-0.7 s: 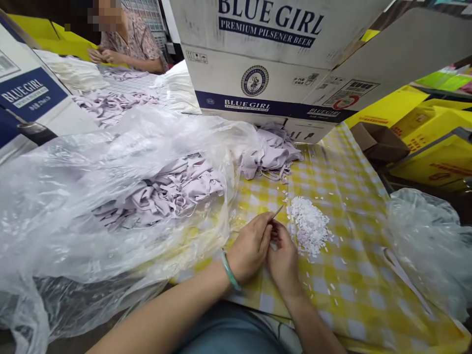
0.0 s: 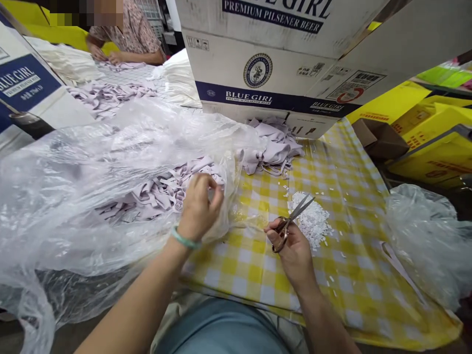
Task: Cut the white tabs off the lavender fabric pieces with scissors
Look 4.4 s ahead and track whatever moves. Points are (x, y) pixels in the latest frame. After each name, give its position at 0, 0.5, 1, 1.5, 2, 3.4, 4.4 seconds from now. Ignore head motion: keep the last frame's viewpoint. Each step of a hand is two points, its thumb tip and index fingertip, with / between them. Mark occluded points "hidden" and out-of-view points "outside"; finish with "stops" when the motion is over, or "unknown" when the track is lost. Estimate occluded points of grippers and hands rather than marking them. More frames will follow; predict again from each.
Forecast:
metal scissors with rose-gold handles: (289, 220) (290, 223) (312, 228) outside (346, 223) (309, 263) (306, 258)
lavender fabric piece: (206, 179) (236, 201) (243, 208) (316, 248) (264, 223) (260, 219) (267, 219)
left hand: (219, 187)/(216, 191) (266, 253)/(277, 256) (225, 227)/(224, 232) (235, 204)/(251, 198) (270, 261)/(273, 254) (302, 238)/(302, 253) (309, 243)/(311, 254)
right hand: (266, 230)/(270, 227) (274, 233)/(273, 232) (283, 236)/(291, 231) (377, 262)/(401, 259) (311, 228)/(322, 223) (293, 270)/(308, 266) (293, 266)/(314, 279)

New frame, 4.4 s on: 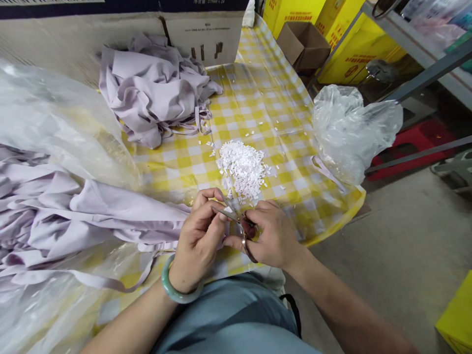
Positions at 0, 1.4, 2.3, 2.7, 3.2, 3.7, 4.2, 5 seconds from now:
metal scissors with rose-gold handles: (239, 220) (232, 241) (202, 222) (149, 217) (200, 215) (226, 225) (233, 223) (249, 219)
lavender fabric piece: (147, 218) (142, 216) (172, 221) (161, 217) (150, 215) (149, 225) (154, 228) (163, 229)
left hand: (226, 211)/(232, 222) (201, 238)/(205, 257) (77, 237)/(84, 220) (109, 280)/(117, 280) (161, 256)/(180, 264) (191, 216)/(207, 231) (210, 215)/(224, 224) (230, 205)/(237, 222)
right hand: (222, 240)/(251, 236) (213, 267)/(242, 252) (180, 234)/(190, 221) (127, 235)/(126, 225) (164, 241)/(188, 225) (209, 244)/(232, 230) (213, 241)/(243, 236) (237, 222)/(262, 231)

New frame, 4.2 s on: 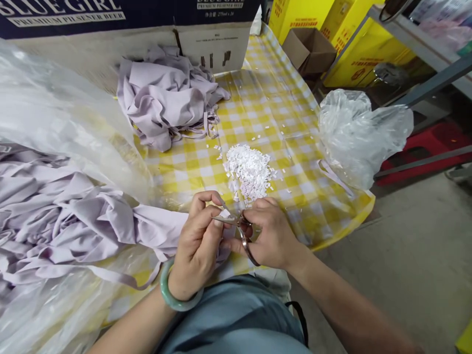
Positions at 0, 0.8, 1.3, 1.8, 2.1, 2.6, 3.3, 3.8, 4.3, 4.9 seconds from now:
metal scissors with rose-gold handles: (240, 225) (255, 222) (203, 243) hidden hidden (119, 199) (213, 245) (216, 233) (190, 274) (212, 239)
lavender fabric piece: (164, 228) (172, 229) (186, 238) (265, 210) (167, 62) (166, 100) (166, 100) (166, 100) hidden hidden
lavender fabric piece: hidden hidden hidden hidden hidden (81, 240) (125, 245) (137, 235) (110, 250) (111, 252)
left hand: (219, 217)/(232, 226) (238, 207)/(245, 224) (136, 262)/(148, 231) (138, 244)/(183, 240) outside (165, 289)/(174, 296) (131, 251)/(147, 228) (172, 278)/(176, 277) (157, 297)/(174, 295) (159, 291)/(185, 296)
right hand: (221, 242)/(250, 238) (244, 225)/(268, 235) (209, 248)/(203, 241) unknown

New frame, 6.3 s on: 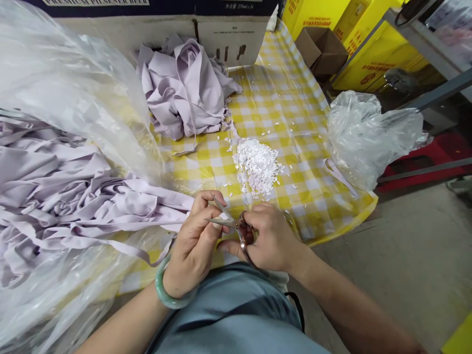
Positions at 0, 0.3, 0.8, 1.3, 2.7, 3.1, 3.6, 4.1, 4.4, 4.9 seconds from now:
metal scissors with rose-gold handles: (237, 225) (238, 225) (246, 224) (254, 222) (293, 220) (170, 220) (230, 191) (224, 232) (230, 229) (232, 229)
lavender fabric piece: (151, 205) (154, 205) (165, 204) (173, 205) (191, 228) (163, 251) (178, 218) (149, 217) stops
left hand: (219, 217)/(228, 236) (218, 217)/(229, 235) (232, 217)/(238, 233) (247, 214)/(252, 232) (110, 219)/(122, 218) (113, 245)/(119, 247) (182, 251)/(198, 260) (181, 215)/(197, 228) (202, 222)/(210, 240) (210, 224)/(218, 235)
right hand: (217, 246)/(248, 240) (220, 241)/(249, 240) (231, 235)/(258, 240) (246, 228)/(264, 235) (256, 226)/(263, 223) (151, 234)/(156, 217) (204, 208)/(206, 199) (193, 253)/(208, 228) (208, 258)/(239, 243) (212, 253)/(245, 244)

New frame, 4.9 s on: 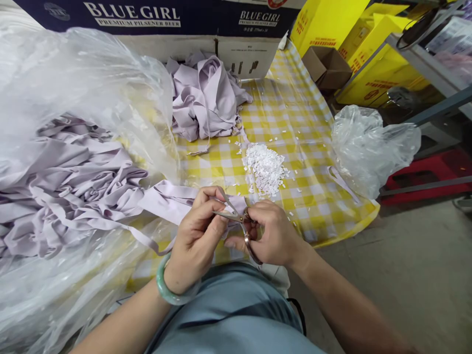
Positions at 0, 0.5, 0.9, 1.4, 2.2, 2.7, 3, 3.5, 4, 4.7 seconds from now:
metal scissors with rose-gold handles: (242, 221) (254, 218) (273, 216) (239, 228) outside (212, 132) (181, 153) (267, 191) (343, 208) (234, 208)
lavender fabric piece: (173, 202) (179, 204) (197, 206) (193, 252) (202, 56) (210, 103) (210, 103) (210, 103) hidden hidden
lavender fabric piece: hidden hidden hidden hidden hidden hidden (97, 199) (200, 210) (252, 214) (210, 206)
left hand: (226, 212)/(232, 223) (244, 208)/(249, 220) (271, 201)/(269, 217) unknown
right hand: (223, 241)/(253, 236) (239, 230)/(267, 235) (263, 222)/(282, 232) (223, 239)/(233, 239) (217, 21)/(225, 20) (200, 140)/(211, 146) (154, 174)/(181, 164) (240, 210)/(255, 201) (316, 206)/(326, 197) (215, 220)/(230, 198)

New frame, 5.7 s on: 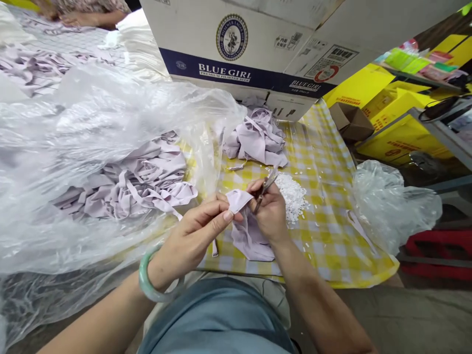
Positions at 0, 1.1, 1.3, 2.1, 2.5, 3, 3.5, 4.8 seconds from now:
metal scissors with rose-gold handles: (264, 189) (286, 229) (287, 227) (289, 210) (304, 210) (262, 204) (325, 212) (266, 189)
lavender fabric piece: (247, 224) (281, 228) (283, 227) (286, 229) (283, 227) (231, 208) (235, 188) (222, 191)
left hand: (234, 211)/(242, 221) (281, 211)/(284, 227) (282, 211)/(287, 225) (291, 194)/(292, 207) (289, 189)/(288, 203) (215, 131)/(232, 151) (141, 86)/(152, 98) (218, 170)/(213, 162)
right hand: (239, 198)/(253, 192) (272, 240)/(293, 241) (273, 237)/(294, 240) (281, 217)/(301, 226) (288, 209)/(294, 210) (251, 216)/(258, 209) (295, 214)/(306, 214) (250, 184)/(257, 184)

